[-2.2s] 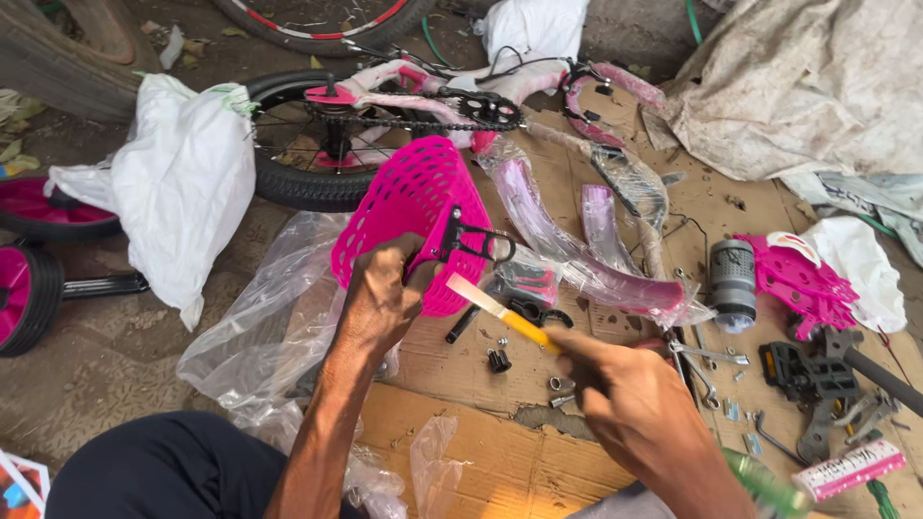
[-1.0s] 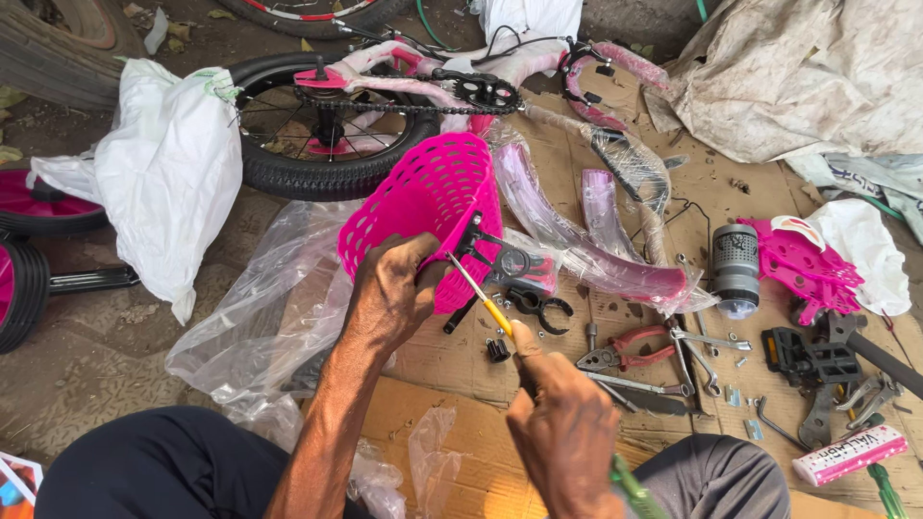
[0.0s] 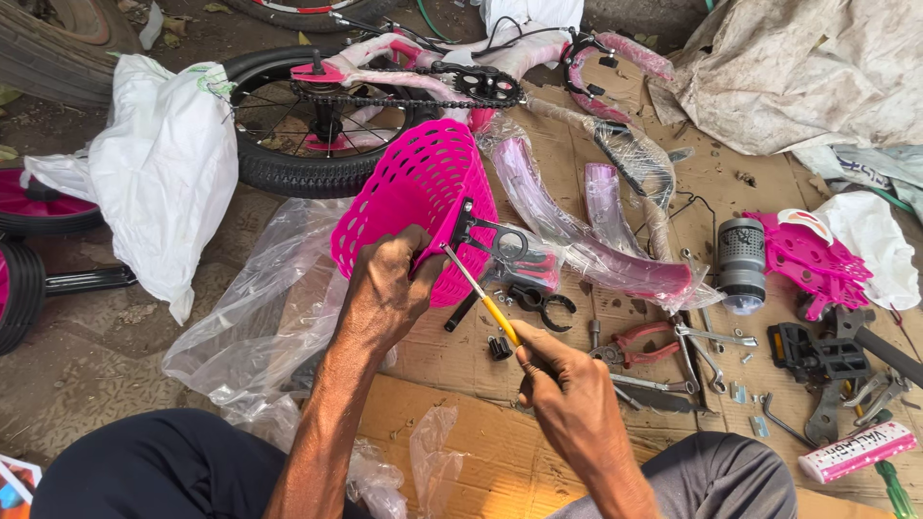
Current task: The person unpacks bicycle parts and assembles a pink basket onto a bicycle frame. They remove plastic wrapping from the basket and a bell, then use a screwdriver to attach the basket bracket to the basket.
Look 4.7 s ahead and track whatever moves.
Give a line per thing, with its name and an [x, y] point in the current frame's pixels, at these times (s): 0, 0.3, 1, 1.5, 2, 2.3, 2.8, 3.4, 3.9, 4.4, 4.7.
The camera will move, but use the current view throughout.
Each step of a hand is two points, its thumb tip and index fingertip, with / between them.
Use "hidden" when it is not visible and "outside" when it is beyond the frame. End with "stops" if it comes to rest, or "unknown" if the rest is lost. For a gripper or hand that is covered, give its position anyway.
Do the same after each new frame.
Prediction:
pink plastic basket with black bracket: [418, 203] [421, 203] [426, 206] [422, 206] [398, 205] [409, 205] [404, 204] [410, 204] [402, 210] [403, 204] [413, 205]
long yellow screwdriver with green handle: [511, 334] [496, 358] [546, 311] [527, 333] [531, 296] [542, 284] [504, 404] [482, 457] stops
left hand: [440, 256]/[430, 257] [444, 257]/[436, 258] [450, 263]/[446, 257] [459, 268]/[450, 265] [446, 262]/[449, 246] [447, 274]/[449, 261] [444, 257]/[445, 240] [449, 263]/[466, 218] [451, 257]/[463, 227] [451, 254]/[459, 224] [454, 251]/[455, 236]
right hand: [526, 356]/[512, 318] [505, 360]/[478, 346] [549, 322]/[527, 315] [535, 343]/[511, 341] [582, 330]/[536, 290] [596, 321]/[533, 275] [514, 420]/[512, 438] [483, 231]/[480, 213] [471, 232]/[469, 219] [467, 233]/[469, 218] [488, 231]/[493, 223]

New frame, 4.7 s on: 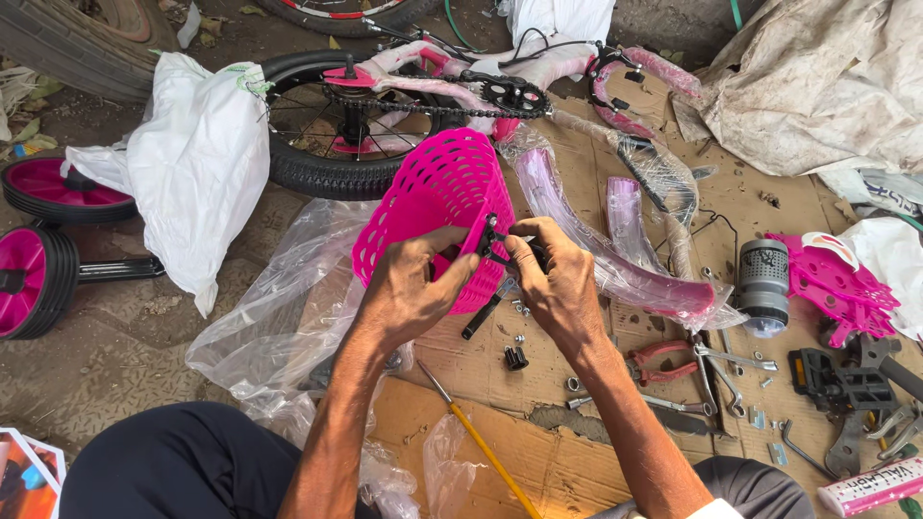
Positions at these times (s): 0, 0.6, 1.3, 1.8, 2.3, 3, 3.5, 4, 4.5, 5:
pink plastic basket with black bracket: [436, 211] [429, 209] [432, 208] [440, 213] [434, 211] [428, 213] [425, 212] [423, 216] stops
left hand: [475, 257]/[476, 242] [468, 281]/[464, 259] [468, 270]/[463, 255] [435, 225]/[436, 241] [440, 229]/[447, 226] [450, 242]/[457, 245] [445, 241]/[449, 250] [446, 242]/[450, 254] [438, 240]/[444, 261] [438, 243]/[442, 261]
right hand: [508, 239]/[513, 231] [504, 233]/[494, 206] [504, 241]/[491, 206] [508, 236]/[493, 206] [505, 239]/[491, 208] [503, 248]/[483, 209] [503, 249]/[483, 207] [496, 247]/[479, 210] [497, 251]/[463, 211] [479, 271]/[469, 207]

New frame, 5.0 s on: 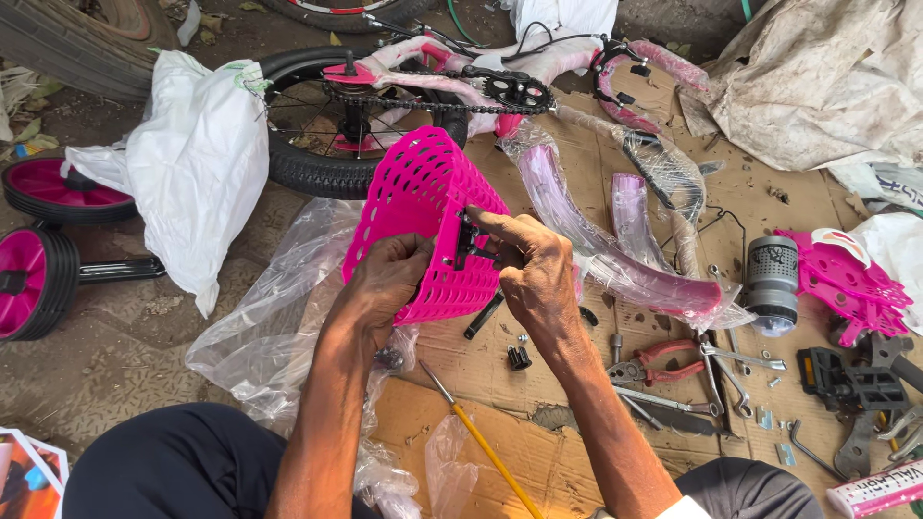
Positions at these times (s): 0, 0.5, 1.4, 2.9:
left hand: [443, 244]/[447, 262] [444, 247]/[450, 258] [447, 267]/[456, 244] [444, 266]/[451, 243]
right hand: [484, 273]/[475, 209] [517, 271]/[483, 208] [519, 254]/[488, 203] [515, 257]/[480, 202]

